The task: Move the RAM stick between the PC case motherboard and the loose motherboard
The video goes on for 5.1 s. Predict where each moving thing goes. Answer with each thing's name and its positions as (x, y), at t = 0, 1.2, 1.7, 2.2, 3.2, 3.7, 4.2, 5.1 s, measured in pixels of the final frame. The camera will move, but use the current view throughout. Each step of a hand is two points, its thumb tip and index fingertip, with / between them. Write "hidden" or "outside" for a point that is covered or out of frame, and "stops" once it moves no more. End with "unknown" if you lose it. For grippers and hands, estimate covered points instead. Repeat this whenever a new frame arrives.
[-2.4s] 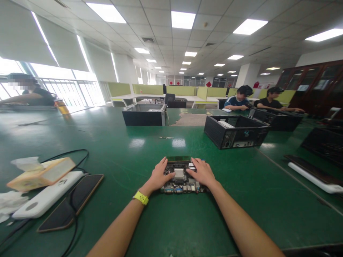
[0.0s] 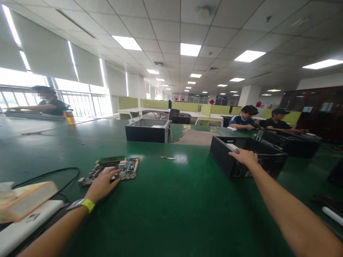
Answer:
loose motherboard: (115, 170) (99, 193) stops
black open PC case with teal fan: (247, 157) (196, 222) stops
left hand: (120, 179)/(120, 172) (182, 195)/(180, 195) (176, 200)/(178, 199) (176, 203)/(178, 200) (177, 206)/(180, 201) (176, 207)/(179, 202) (179, 207)/(181, 201) (181, 213)/(182, 200)
right hand: (230, 153)/(237, 151) (200, 185)/(205, 187) (192, 190)/(202, 193) (190, 188)/(201, 191) (193, 191)/(204, 193) (193, 192)/(204, 194) (194, 194)/(203, 195) (190, 192)/(203, 193)

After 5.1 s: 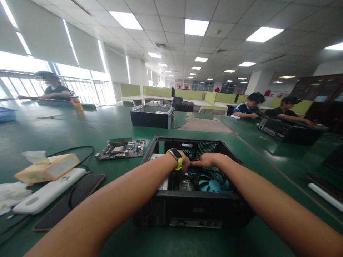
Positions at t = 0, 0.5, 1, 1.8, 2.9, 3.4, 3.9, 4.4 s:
loose motherboard: (122, 150) (122, 150) (122, 150) (122, 150) hidden (187, 179) (190, 185) (190, 188)
green RAM stick: (121, 140) (121, 140) (121, 140) (121, 140) (121, 140) (121, 140) (121, 140) (186, 166)
black open PC case with teal fan: (193, 184) (193, 184) (193, 184) (191, 184) (229, 143) (236, 139) stops

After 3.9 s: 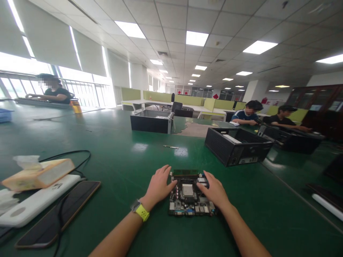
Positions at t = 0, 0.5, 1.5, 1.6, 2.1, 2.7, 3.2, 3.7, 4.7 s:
left hand: (176, 181)/(173, 168) (177, 185)/(175, 172) (176, 187)/(175, 174) (176, 187)/(175, 174) (177, 188)/(176, 172) stops

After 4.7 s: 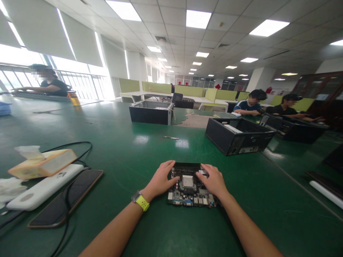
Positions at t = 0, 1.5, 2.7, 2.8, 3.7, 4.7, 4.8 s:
loose motherboard: (191, 186) (192, 187) (190, 182) (191, 181) (121, 147) (115, 146) (115, 146)
green RAM stick: (188, 165) (188, 165) (116, 136) stops
black open PC case with teal fan: (239, 136) (239, 136) (239, 136) (239, 136) (238, 135) (220, 161) (216, 165)
left hand: (178, 178)/(177, 162) (177, 179)/(177, 162) (217, 211)/(215, 202) (212, 202)/(209, 195) (128, 152)/(130, 151) (213, 159)/(203, 163) (205, 165)/(199, 169)
right hand: (199, 172)/(201, 165) (199, 173)/(201, 165) (209, 163)/(206, 162) (211, 162)/(209, 161) (231, 136)/(238, 132) (191, 178)/(201, 167) (191, 188)/(195, 174)

